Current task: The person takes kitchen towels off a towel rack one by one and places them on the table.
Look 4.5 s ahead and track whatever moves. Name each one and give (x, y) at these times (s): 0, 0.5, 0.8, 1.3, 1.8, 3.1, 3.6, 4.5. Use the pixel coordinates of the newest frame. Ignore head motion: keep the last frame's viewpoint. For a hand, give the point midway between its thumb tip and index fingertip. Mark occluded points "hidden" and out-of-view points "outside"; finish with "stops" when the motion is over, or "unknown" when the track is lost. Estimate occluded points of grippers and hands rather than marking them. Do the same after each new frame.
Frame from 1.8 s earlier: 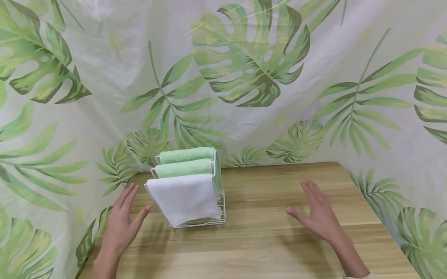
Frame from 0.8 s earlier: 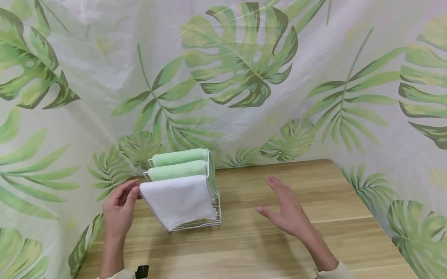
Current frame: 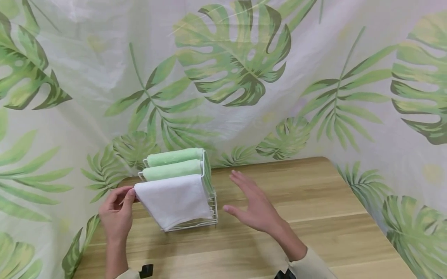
white towel: (175, 201) (175, 201) (175, 201) (175, 201) (175, 201) (179, 200) (177, 187) (170, 168)
right hand: (218, 190) (192, 185) (181, 180) (169, 175) (161, 181) (168, 174) (167, 160) (164, 133)

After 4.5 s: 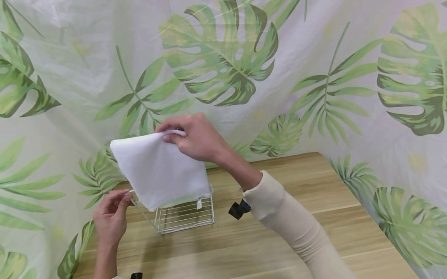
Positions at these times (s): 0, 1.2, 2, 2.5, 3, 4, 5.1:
white towel: (161, 170) (225, 163) (242, 182) (241, 204) (243, 221) (240, 219) (238, 213)
right hand: (153, 135) (221, 133) (234, 156) (232, 181) (232, 197) (228, 190) (226, 188)

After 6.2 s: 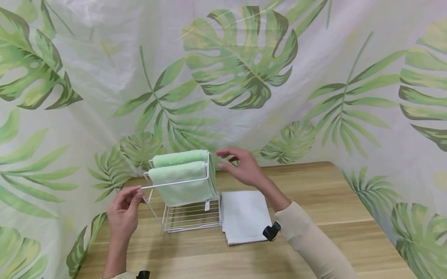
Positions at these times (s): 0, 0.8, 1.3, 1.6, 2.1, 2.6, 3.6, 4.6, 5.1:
light green towel with tag: (182, 184) (182, 184) (182, 184) (182, 184) (182, 186) (183, 186) (177, 172) (170, 143) (196, 140)
right hand: (210, 159) (177, 160) (171, 162) (167, 167) (169, 171) (169, 169) (167, 150) (166, 116) (190, 110)

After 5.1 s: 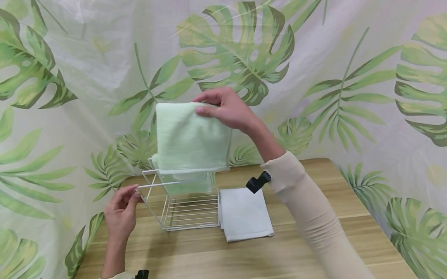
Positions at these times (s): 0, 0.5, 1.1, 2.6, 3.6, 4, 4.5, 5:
light green towel with tag: (193, 138) (226, 138) (271, 152) (285, 200) (291, 217) (286, 210) (282, 205) (281, 208)
right hand: (186, 108) (221, 111) (262, 128) (279, 179) (280, 194) (274, 187) (270, 185) (268, 188)

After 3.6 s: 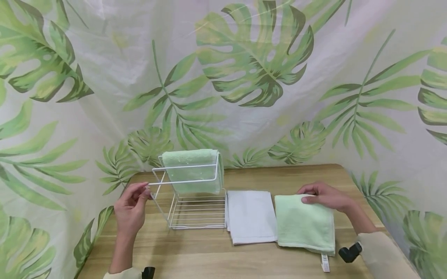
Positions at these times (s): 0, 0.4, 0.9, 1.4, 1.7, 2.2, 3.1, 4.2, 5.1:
light green towel with tag: (305, 222) (296, 210) (292, 207) (290, 211) stops
right hand: (290, 198) (284, 191) (279, 188) (276, 192) (277, 191) (262, 171) (218, 152) (185, 148) (182, 153)

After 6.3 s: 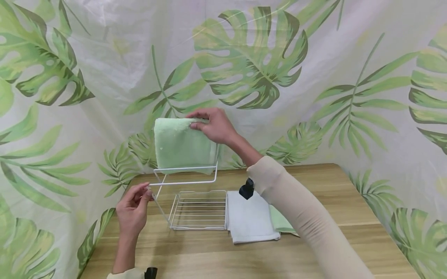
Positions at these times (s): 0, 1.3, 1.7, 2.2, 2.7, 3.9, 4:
light green textured towel: (185, 145) (215, 135) (238, 137) (264, 141) (283, 162) (330, 190) (334, 192)
right hand: (181, 123) (212, 106) (234, 109) (262, 116) (278, 138) (323, 167) (326, 169)

